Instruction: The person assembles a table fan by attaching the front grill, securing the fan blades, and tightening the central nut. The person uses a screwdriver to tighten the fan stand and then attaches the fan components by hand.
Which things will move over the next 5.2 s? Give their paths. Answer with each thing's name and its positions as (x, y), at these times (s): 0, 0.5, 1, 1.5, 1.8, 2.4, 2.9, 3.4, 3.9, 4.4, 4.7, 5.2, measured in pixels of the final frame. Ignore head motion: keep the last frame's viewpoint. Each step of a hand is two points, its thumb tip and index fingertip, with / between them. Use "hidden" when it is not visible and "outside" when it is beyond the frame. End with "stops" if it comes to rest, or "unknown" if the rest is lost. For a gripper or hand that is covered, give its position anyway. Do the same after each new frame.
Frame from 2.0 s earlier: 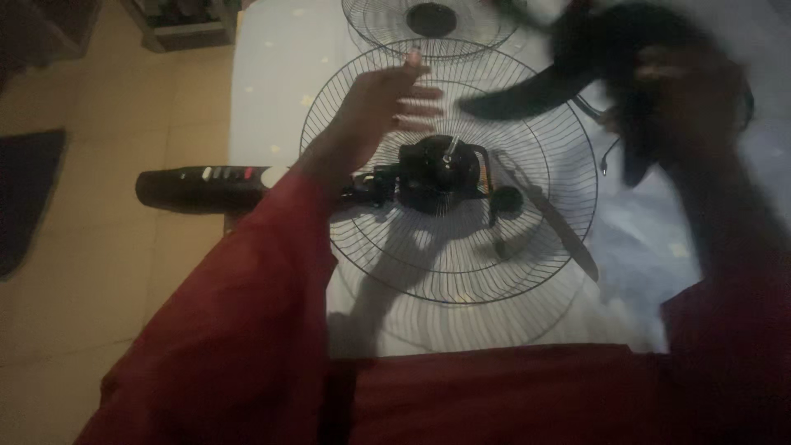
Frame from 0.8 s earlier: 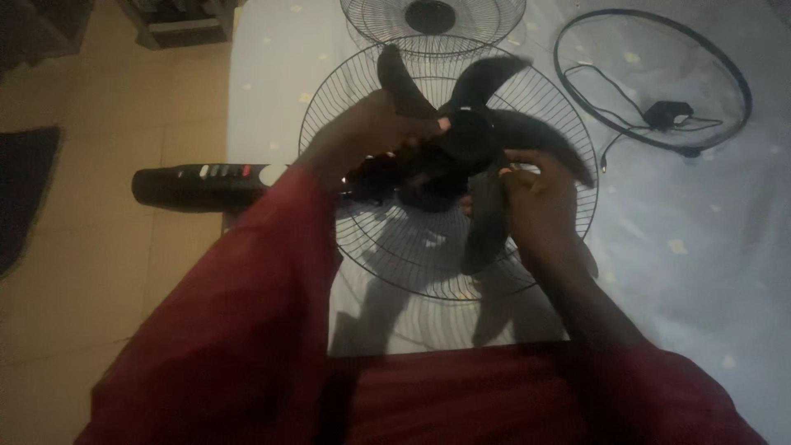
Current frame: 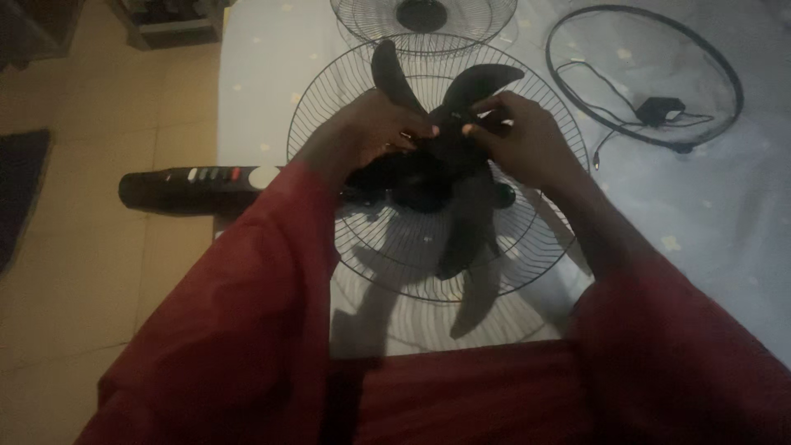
black five-blade fan propeller: (456, 140) (458, 127) (459, 124) (453, 123) (457, 129) (450, 129) (452, 125) (458, 124) (457, 130) stops
left hand: (431, 131)/(434, 131) (435, 121)/(437, 116) (453, 114)/(438, 116) (445, 102)/(428, 110) (450, 120)/(430, 117) (441, 123)/(421, 117) (446, 116)/(428, 107) (448, 116)/(430, 110) (450, 122)/(425, 123) (450, 130)/(426, 125) (452, 130)/(424, 116) (451, 126)/(408, 93)
right hand: (466, 130)/(477, 113) (461, 105)/(469, 96) (459, 99)/(458, 103) (468, 125)/(464, 96) (472, 122)/(458, 90) (461, 127)/(458, 97) (467, 118)/(458, 87) (469, 111)/(457, 91) (473, 119)/(462, 92) (474, 135)/(464, 98) (474, 132)/(464, 99) (471, 129)/(461, 100)

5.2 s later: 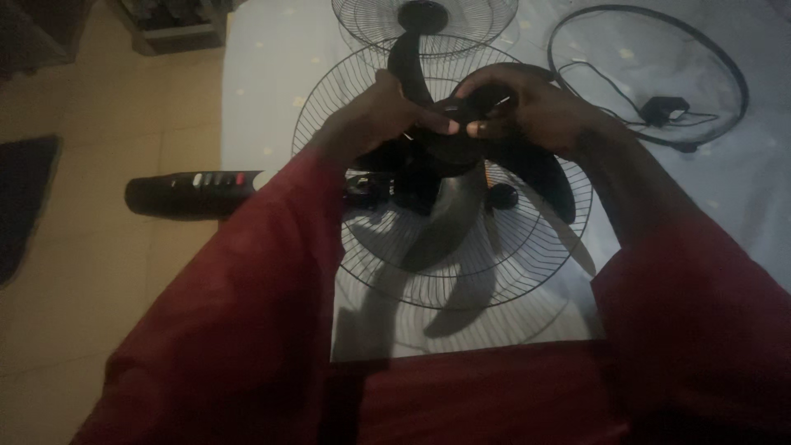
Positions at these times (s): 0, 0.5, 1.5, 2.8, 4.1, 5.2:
left hand: (451, 127)/(408, 94) (446, 121)/(408, 107) (445, 122)/(420, 76) (442, 127)/(441, 77) (449, 168)/(433, 177) (437, 138)/(433, 141)
right hand: (472, 130)/(461, 101) (470, 137)/(452, 112) (457, 150)/(472, 139) (431, 162)/(454, 130) (451, 148)/(466, 109) (470, 149)/(486, 98)

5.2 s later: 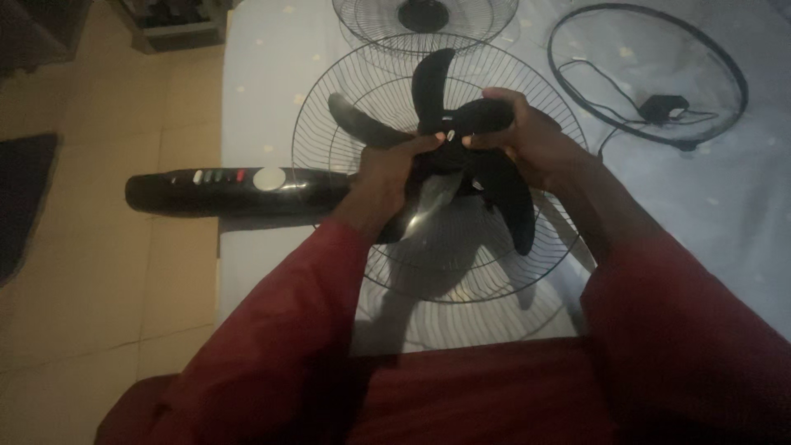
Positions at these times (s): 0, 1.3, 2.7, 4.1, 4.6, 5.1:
left hand: (437, 135)/(433, 139) (434, 132)/(436, 141) (434, 143)/(416, 101) (305, 120)/(319, 129) stops
right hand: (470, 147)/(486, 95) (465, 141)/(443, 108) (498, 119)/(496, 104) (536, 153)/(536, 132) (527, 125)/(528, 84) (500, 151)/(489, 89)

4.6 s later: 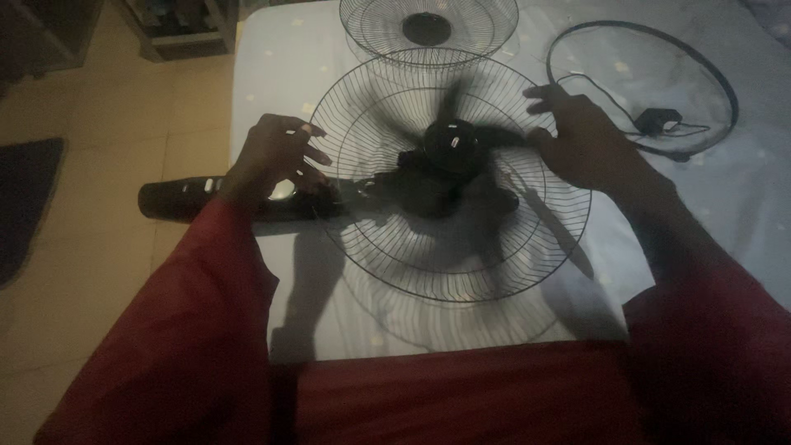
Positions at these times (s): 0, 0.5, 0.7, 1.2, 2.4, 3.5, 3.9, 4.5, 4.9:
left hand: (308, 125)/(322, 136) (311, 125)/(325, 135) (308, 127)/(322, 137) (311, 127)/(325, 138) (313, 133)/(327, 134) (312, 131)/(326, 137) (312, 130)/(323, 136) (310, 126)/(323, 134) (317, 120)/(313, 94)
right hand: (530, 136)/(532, 96) (503, 161)/(494, 100) (496, 164)/(479, 122) (514, 167)/(521, 160) (531, 120)/(535, 87) (487, 175)/(474, 136) (486, 178)/(473, 144) (529, 133)/(530, 92) (588, 180)/(571, 175)

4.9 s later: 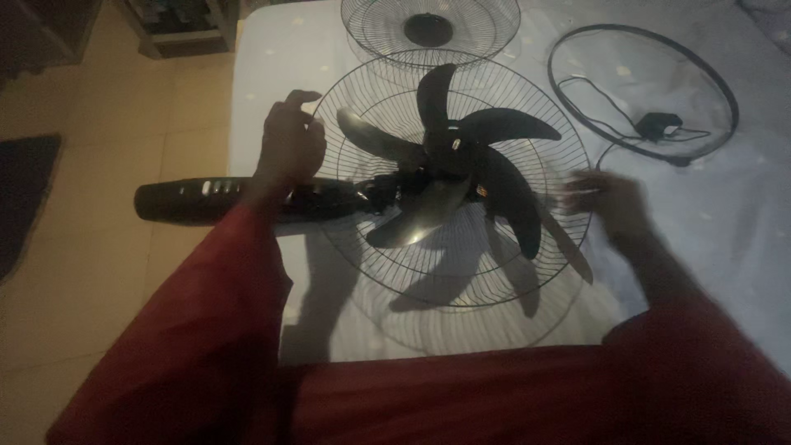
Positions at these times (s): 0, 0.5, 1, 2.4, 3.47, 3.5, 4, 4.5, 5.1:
round black blade nut cap: hidden hidden (636, 124) (465, 134) stops
left hand: (318, 121)/(315, 95) (403, 127)/(386, 98) (452, 168)/(422, 93) (470, 175)/(449, 117) stops
right hand: (587, 182)/(571, 177) (499, 214)/(497, 205) (601, 131)/(634, 116) (471, 145)/(465, 125) (479, 140)/(458, 126) (481, 140)/(457, 127) (471, 129)/(496, 127) (472, 145)/(454, 128) (476, 146)/(457, 119)

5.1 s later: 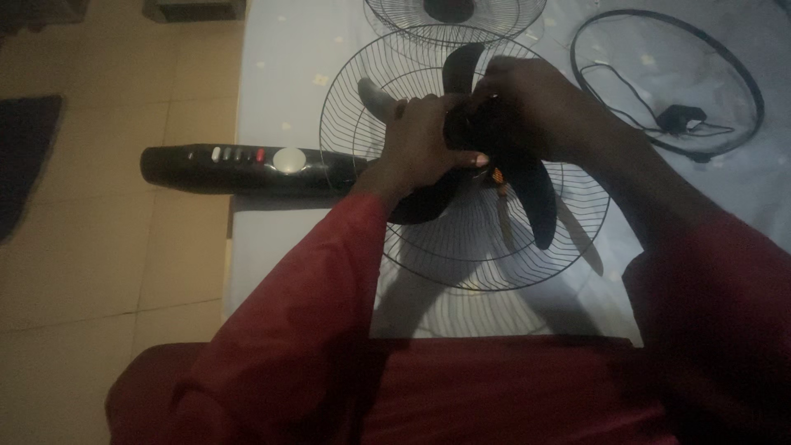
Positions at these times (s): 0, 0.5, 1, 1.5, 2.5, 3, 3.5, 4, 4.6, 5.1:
round black blade nut cap: (482, 121) (482, 120) (483, 120) (482, 122) (483, 122) (484, 121) (483, 118) (515, 88) (512, 101) (499, 103)
right hand: (494, 132)/(477, 103) (481, 127)/(495, 116) (485, 130)/(478, 107) (488, 133)/(477, 118) (490, 99)/(503, 95) (473, 120)/(502, 116) (481, 124)/(484, 103) (503, 101)/(501, 87) (533, 100)/(507, 98) (523, 104)/(503, 96)

